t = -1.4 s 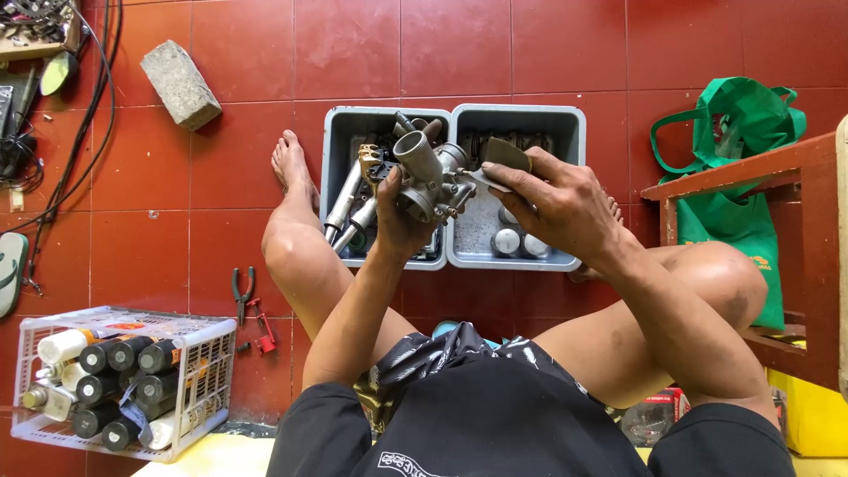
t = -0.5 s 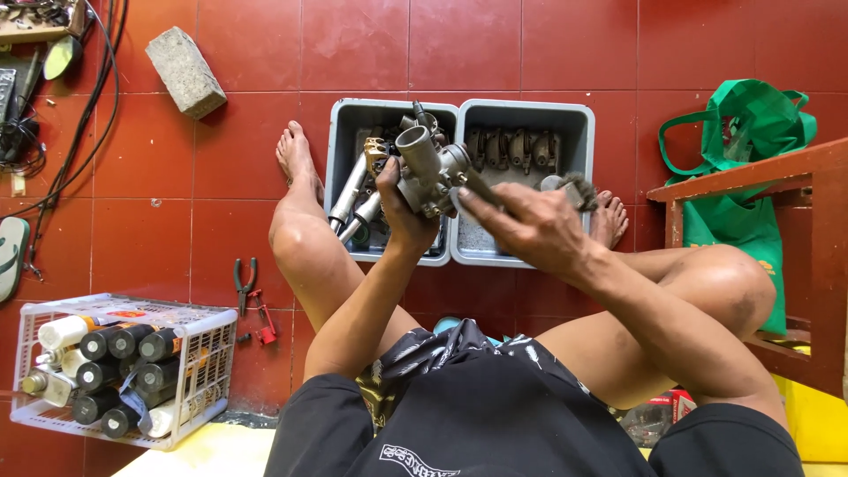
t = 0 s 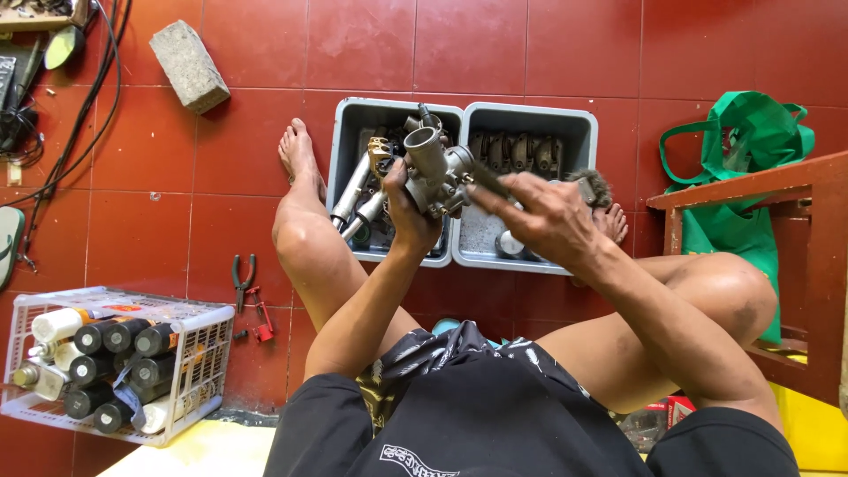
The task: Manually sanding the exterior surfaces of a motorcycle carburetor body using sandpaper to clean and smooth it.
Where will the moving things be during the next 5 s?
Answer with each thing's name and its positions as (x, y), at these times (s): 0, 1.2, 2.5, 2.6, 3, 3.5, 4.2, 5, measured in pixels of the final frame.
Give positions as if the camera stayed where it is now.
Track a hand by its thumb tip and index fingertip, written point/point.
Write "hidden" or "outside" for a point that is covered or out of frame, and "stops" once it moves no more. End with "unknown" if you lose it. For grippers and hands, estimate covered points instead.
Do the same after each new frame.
small metal carburetor body: (436, 175) (447, 170) (490, 198) (491, 195) (492, 200) (490, 192) stops
folded dark sandpaper: (488, 180) (537, 135) (648, 23) (643, 27) (633, 20) (607, 42) (646, 27) (611, 63)
orange-handled paintbrush: (570, 191) (626, 195) (558, 141) (550, 166) (562, 146) (553, 171) (559, 149) (546, 152)
left hand: (397, 158)/(424, 160) (408, 151)/(444, 147) (459, 157)/(493, 172) (466, 154)/(502, 168) (463, 164)/(497, 181) (458, 154)/(494, 168) (456, 155)/(487, 165) (472, 160)/(484, 164)
right hand: (498, 197)/(480, 196) (533, 162)/(522, 153) (651, 57)/(625, 59) (667, 61)/(618, 82) (642, 42)/(609, 67) (620, 58)/(587, 91) (648, 59)/(612, 77) (612, 94)/(583, 92)

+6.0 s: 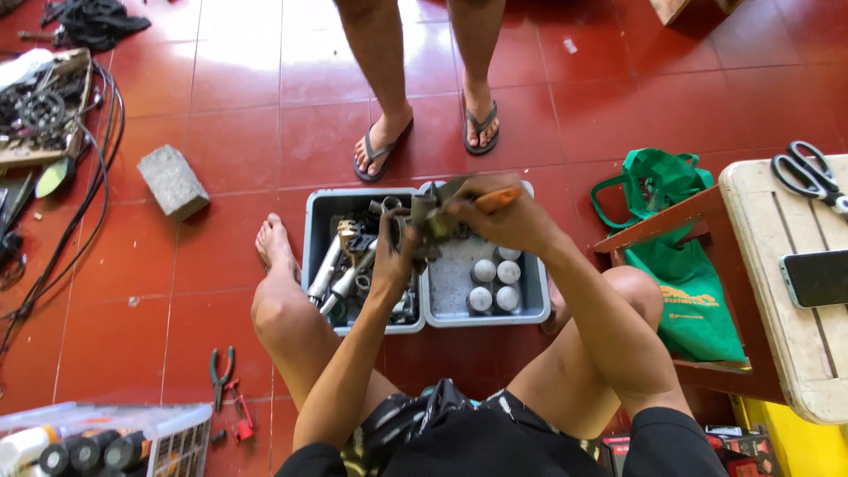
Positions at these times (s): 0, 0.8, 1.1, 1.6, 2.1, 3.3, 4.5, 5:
small metal carburetor body: (423, 228) (405, 220) (415, 228) (416, 236) (406, 232) (410, 225) stops
folded dark sandpaper: (457, 192) (433, 250) (493, 183) (506, 175) (462, 206) (473, 202) (458, 206) (456, 209)
orange-handled paintbrush: (464, 212) (443, 271) (488, 204) (503, 200) (472, 228) (478, 222) (461, 221) (463, 225)
left hand: (412, 225)/(411, 213) (396, 209)/(391, 203) (407, 216)/(418, 202) (394, 213)/(423, 207) (393, 205)/(418, 212) (381, 217)/(418, 204) (363, 213)/(391, 197) (388, 213)/(399, 203)
right hand: (445, 195)/(465, 214) (428, 281)/(423, 267) (484, 202)/(480, 196) (506, 191)/(496, 191) (448, 226)/(450, 219) (456, 225)/(458, 216) (452, 234)/(446, 221) (454, 236)/(449, 225)

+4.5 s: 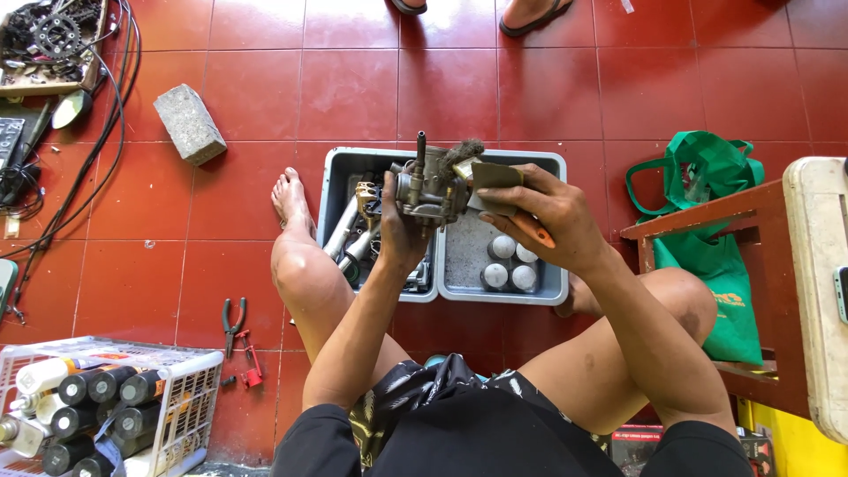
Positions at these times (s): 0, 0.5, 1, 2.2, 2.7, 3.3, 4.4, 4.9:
folded dark sandpaper: (494, 179) (491, 182) (494, 186) (527, 164) (487, 199) (482, 189) (469, 168) (447, 184)
orange-handled paintbrush: (496, 196) (497, 200) (497, 198) (519, 189) (492, 221) (506, 211) (482, 187) (481, 203)
left hand: (386, 176)/(417, 161) (414, 179)/(425, 169) (406, 182)/(420, 170) (391, 172)/(428, 178) (389, 176)/(415, 173) (403, 180)/(410, 173) (404, 185)/(402, 173) (395, 180)/(398, 172)
right hand: (484, 210)/(479, 195) (486, 211)/(481, 200) (493, 207)/(487, 203) (524, 184)/(519, 180) (485, 214)/(489, 224) (495, 204)/(479, 195) (463, 179)/(466, 174) (445, 197)/(449, 191)

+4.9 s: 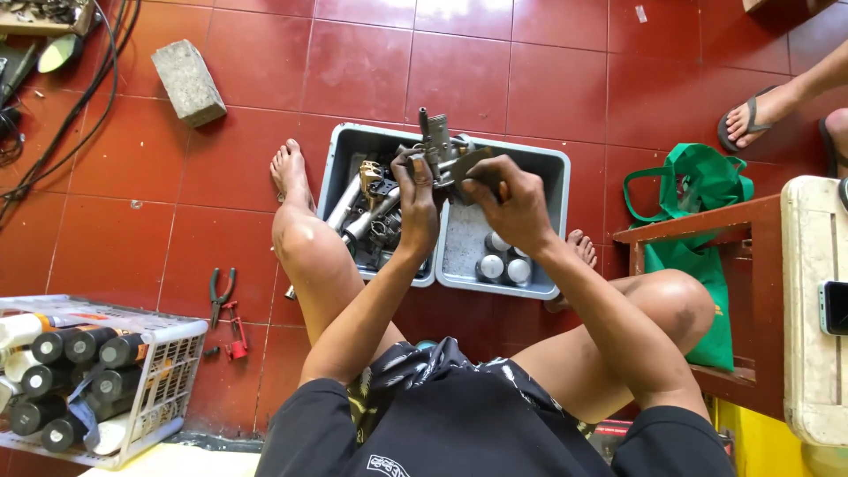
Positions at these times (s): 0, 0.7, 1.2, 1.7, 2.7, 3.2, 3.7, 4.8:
small metal carburetor body: (440, 156) (451, 168) (437, 162) (429, 161) (468, 182) (477, 185) (476, 190) (471, 199)
folded dark sandpaper: (470, 167) (483, 171) (486, 165) (477, 172) (563, 105) (549, 111) (514, 170) (492, 158)
orange-handled paintbrush: (502, 189) (519, 181) (515, 186) (496, 192) (537, 168) (562, 164) (539, 175) (516, 165)
left hand: (417, 159)/(419, 151) (457, 172)/(444, 142) (450, 170)/(423, 149) (454, 165)/(427, 156) (472, 181)/(461, 160) (494, 200)/(481, 176) (499, 215)/(472, 168) (493, 210)/(471, 149)
right hand: (466, 180)/(472, 174) (474, 176)/(477, 171) (475, 172)/(485, 166) (467, 178)/(471, 178) (572, 95)/(574, 101) (545, 113)/(557, 111) (506, 179)/(520, 159) (472, 172)/(485, 148)

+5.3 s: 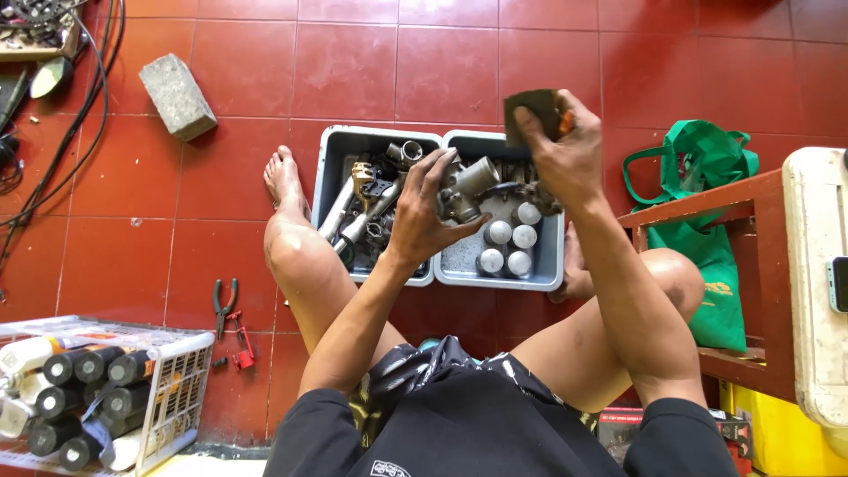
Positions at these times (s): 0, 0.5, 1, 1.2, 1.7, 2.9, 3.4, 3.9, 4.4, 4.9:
small metal carburetor body: (464, 191) (462, 198) (449, 200) (455, 196) (406, 165) (447, 206) (457, 212) (451, 216) stops
folded dark sandpaper: (530, 114) (510, 157) (485, 166) (497, 152) (533, 178) (467, 205) hidden hidden hidden (465, 163)
orange-handled paintbrush: (551, 162) (543, 158) (510, 169) (523, 173) (554, 184) (494, 246) (450, 256) (452, 266) (475, 260) (483, 215)
left hand: (489, 212)/(453, 150) (454, 191)/(474, 165) (415, 162)/(459, 173) (427, 163)/(464, 168) (391, 163)/(387, 154) (428, 238)/(410, 198) (413, 242)/(408, 226) (410, 239)/(407, 228) (418, 163)/(394, 145) (431, 163)/(413, 132)
right hand: (510, 110)/(520, 108) (494, 170)/(502, 156) (471, 182)/(479, 153) (480, 168)/(493, 147) (520, 175)/(532, 165) (461, 208)/(461, 204) (469, 219)/(457, 224) (461, 224)/(459, 232) (476, 214)/(479, 223) (464, 156)/(461, 158)

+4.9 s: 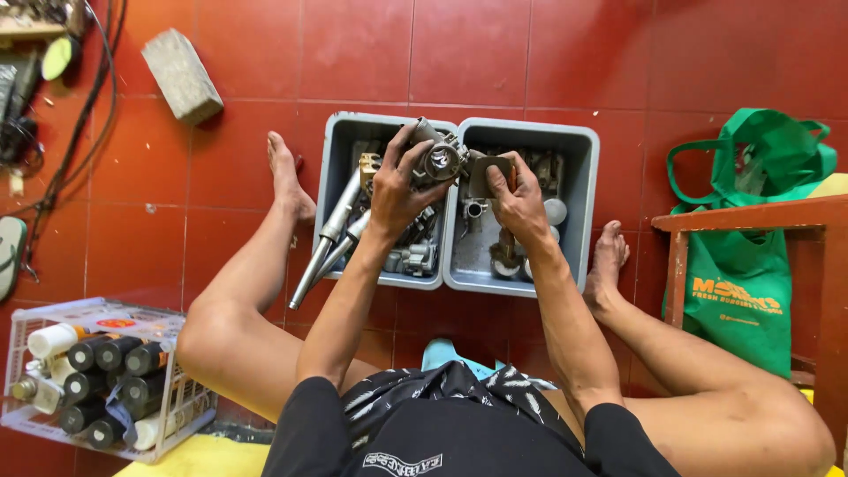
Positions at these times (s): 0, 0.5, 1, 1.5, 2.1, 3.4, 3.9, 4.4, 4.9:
large metal carburetor body: (436, 156) (412, 231) (466, 202) (459, 191) (462, 229) (454, 228) (462, 237) (471, 237) (475, 239)
folded dark sandpaper: (489, 175) (492, 209) (533, 191) (497, 251) (498, 267) (530, 228) (509, 243) stops
orange-handled paintbrush: (506, 236) (510, 285) (549, 276) (610, 263) (608, 269) (643, 261) (547, 249) (616, 256) (627, 254)
left hand: (449, 176)/(430, 142) (463, 263)/(324, 185) (444, 180)/(451, 145) (442, 165)/(445, 136) (462, 198)/(472, 177) (447, 198)/(466, 187) (451, 209)/(476, 194) (463, 213)/(477, 200) (464, 219)/(475, 205)
right hand: (489, 167)/(486, 169) (488, 205)/(483, 203) (525, 195)/(532, 186) (515, 266)/(482, 260) (514, 293)/(495, 283) (558, 236)/(532, 230) (497, 250)/(515, 239) (512, 235)/(523, 243) (514, 236)/(518, 242)

